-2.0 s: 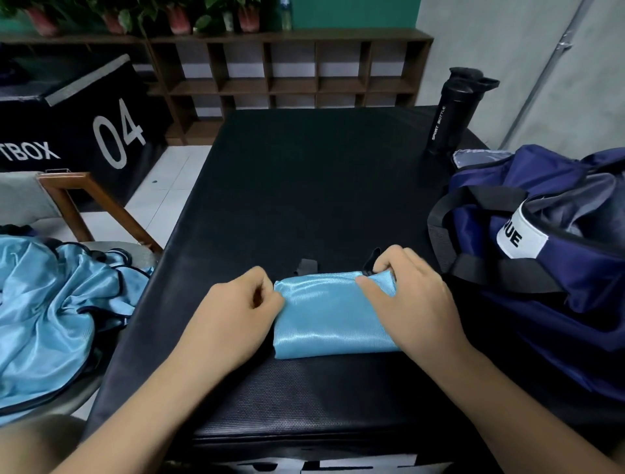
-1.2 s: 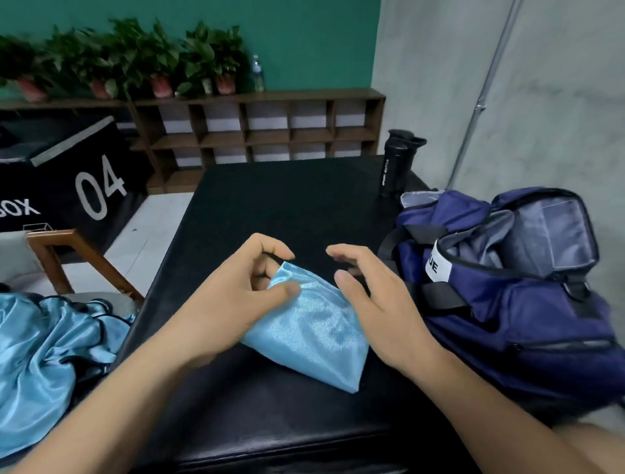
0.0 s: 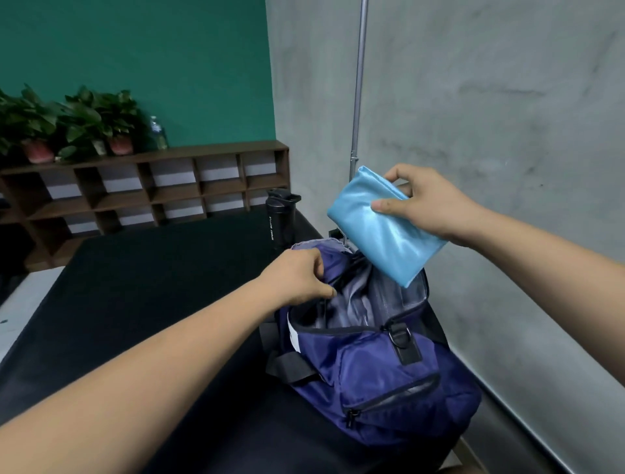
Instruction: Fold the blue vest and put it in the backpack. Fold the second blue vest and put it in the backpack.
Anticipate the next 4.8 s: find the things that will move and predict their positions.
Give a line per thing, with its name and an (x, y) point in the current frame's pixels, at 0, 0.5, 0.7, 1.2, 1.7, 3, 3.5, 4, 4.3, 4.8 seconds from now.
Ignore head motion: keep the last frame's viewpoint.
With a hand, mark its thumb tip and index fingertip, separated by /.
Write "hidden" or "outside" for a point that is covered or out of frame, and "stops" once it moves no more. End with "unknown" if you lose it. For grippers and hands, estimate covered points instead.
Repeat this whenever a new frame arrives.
light blue satin vest: (385, 227) (362, 272) (355, 288) (324, 302) (330, 291) (316, 292) (333, 284) stops
navy blue duffel backpack: (371, 342) (371, 344) (371, 345) (370, 347) (368, 347) (365, 345) (324, 302) stops
left hand: (331, 292)/(317, 277) (302, 261)/(295, 266) (303, 253)/(294, 260) (304, 259)/(298, 262) (302, 258)/(292, 262) (293, 279)/(284, 281) (207, 328)/(197, 333) outside outside outside
right hand: (372, 206)/(383, 194) (344, 261)/(345, 248) (335, 275)/(334, 267) (325, 283)/(310, 276) (332, 318)/(318, 294) (333, 294)/(318, 282) (233, 301)/(229, 284) (79, 422)/(83, 401) (63, 443)/(67, 423) (65, 444)/(70, 422)

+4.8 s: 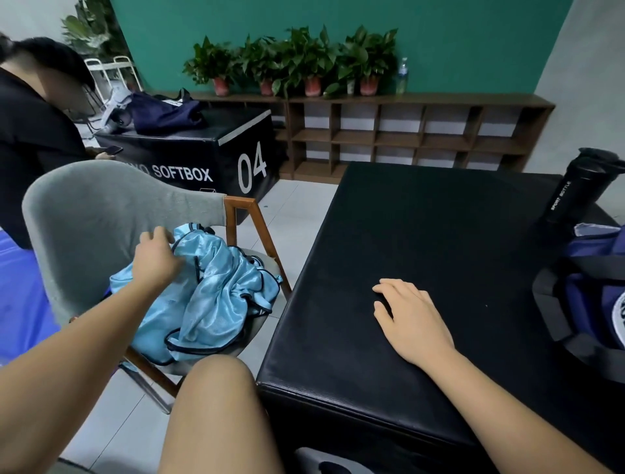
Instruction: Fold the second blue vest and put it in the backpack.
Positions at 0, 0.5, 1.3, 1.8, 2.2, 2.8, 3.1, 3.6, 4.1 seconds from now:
light blue satin vest: (200, 293) (194, 292) (204, 275) (262, 244) (348, 419) outside hidden hidden outside
left hand: (180, 264)/(170, 245) (168, 252)/(166, 257) (185, 99)/(190, 104) outside outside outside/(604, 89) outside/(620, 169) (600, 383)/(498, 332) (348, 277)/(302, 269)
right hand: (381, 302)/(378, 289) (381, 302)/(378, 290) (375, 301)/(371, 284) (310, 221)/(349, 168) (491, 40)/(500, 12) unknown

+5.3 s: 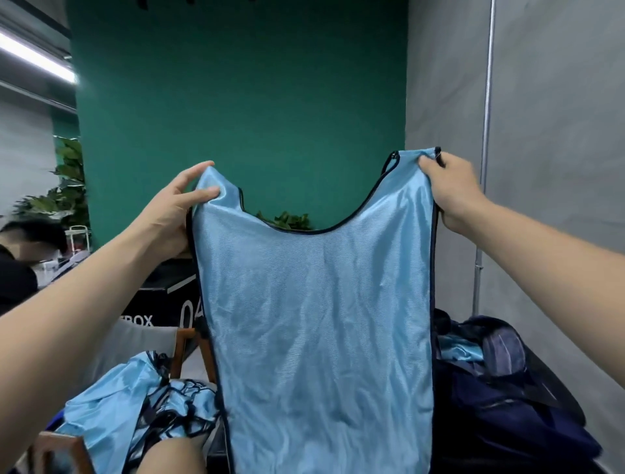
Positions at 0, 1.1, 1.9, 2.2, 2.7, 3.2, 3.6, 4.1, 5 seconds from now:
light blue satin vest: (317, 337) (316, 372) (316, 369) (317, 375) (319, 373) stops
left hand: (222, 190)/(217, 162) (264, 291)/(258, 296) (277, 298)/(269, 310) (281, 320)/(274, 322) (282, 310)/(268, 316) (285, 332)/(273, 331) (287, 368)/(282, 356) (258, 427)/(253, 420) (250, 431)/(247, 430)
right hand: (420, 157)/(419, 173) (368, 272)/(377, 283) (364, 293)/(375, 304) (357, 320)/(362, 319) (359, 316)/(370, 319) (346, 326)/(356, 317) (358, 365)/(358, 352) (346, 422)/(344, 413) (342, 423)/(342, 426)

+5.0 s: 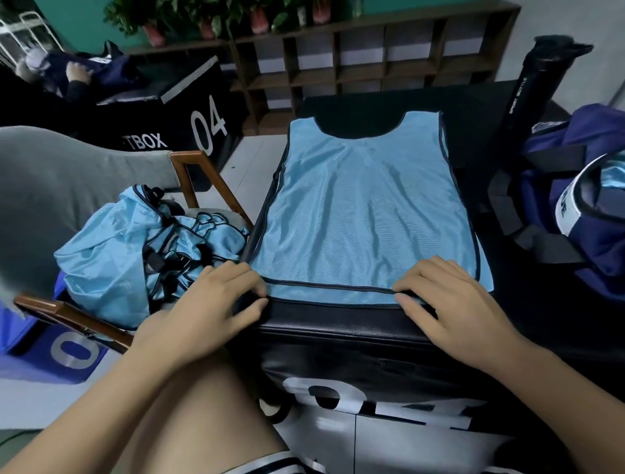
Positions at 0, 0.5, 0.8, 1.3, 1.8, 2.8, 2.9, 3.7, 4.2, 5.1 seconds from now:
light blue satin vest: (365, 210) (367, 210) (369, 210) (366, 211) (363, 211) (359, 221) (359, 221) (359, 221) (359, 221) (360, 206)
left hand: (265, 302)/(261, 299) (256, 288)/(260, 280) (259, 284)/(262, 279) (262, 295)/(264, 294) (263, 297)/(264, 296) (277, 270)/(277, 271) (285, 249)/(293, 240) (302, 206)/(297, 201) (315, 183)/(308, 170) (308, 132)/(308, 127)
right hand: (402, 297)/(399, 297) (405, 296)/(402, 297) (405, 297)/(404, 298) (414, 289)/(424, 293) (467, 285)/(472, 286) (460, 273)/(463, 276) (441, 252)/(434, 245) (421, 209)/(440, 199) (408, 162)/(417, 167) (411, 124)/(415, 114)

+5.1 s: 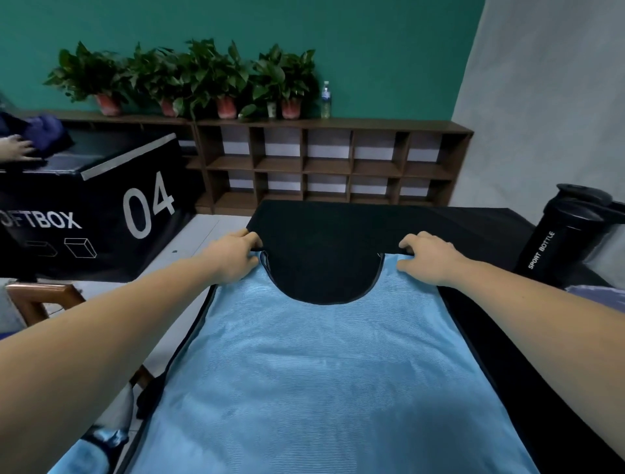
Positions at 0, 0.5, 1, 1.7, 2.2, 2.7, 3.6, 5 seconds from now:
light blue satin vest: (327, 396) (331, 401) outside hidden hidden outside outside outside
left hand: (256, 257)/(258, 247) (248, 247)/(245, 248) (209, 250)/(202, 252) outside unknown
right hand: (399, 262)/(402, 246) (415, 258)/(422, 255) (468, 259)/(476, 256) outside unknown

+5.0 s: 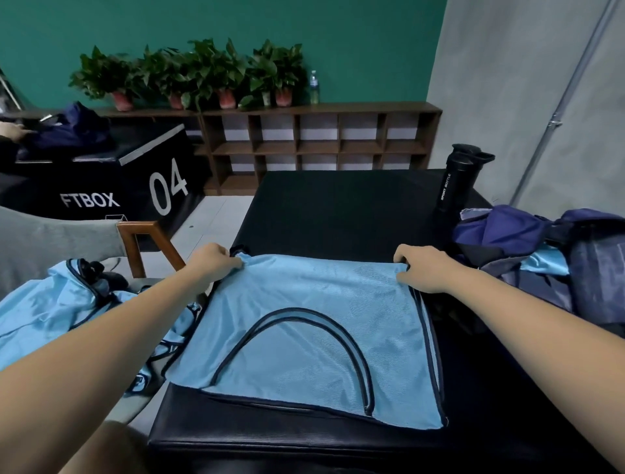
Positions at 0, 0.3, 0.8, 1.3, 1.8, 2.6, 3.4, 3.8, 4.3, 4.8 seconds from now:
light blue satin vest: (312, 332) (308, 335) (316, 316) (331, 304) (326, 296) (323, 294) (333, 332) (334, 312) (329, 305) (334, 304)
left hand: (240, 265)/(228, 269) (264, 239)/(257, 246) (330, 223)/(325, 223) (360, 227)/(356, 215) (325, 282)/(325, 272) (259, 376)/(263, 358) (262, 326)/(261, 328) (277, 275)/(273, 277) (276, 266)/(273, 258) (330, 305)/(329, 301)
right hand: (401, 276)/(400, 266) (399, 298)/(399, 284) (398, 342)/(396, 319) (388, 353)/(403, 313) (403, 390)/(392, 353) (408, 369)/(393, 348) (409, 324)/(399, 305) (391, 273)/(389, 259) (393, 271)/(399, 242) (362, 294)/(367, 294)

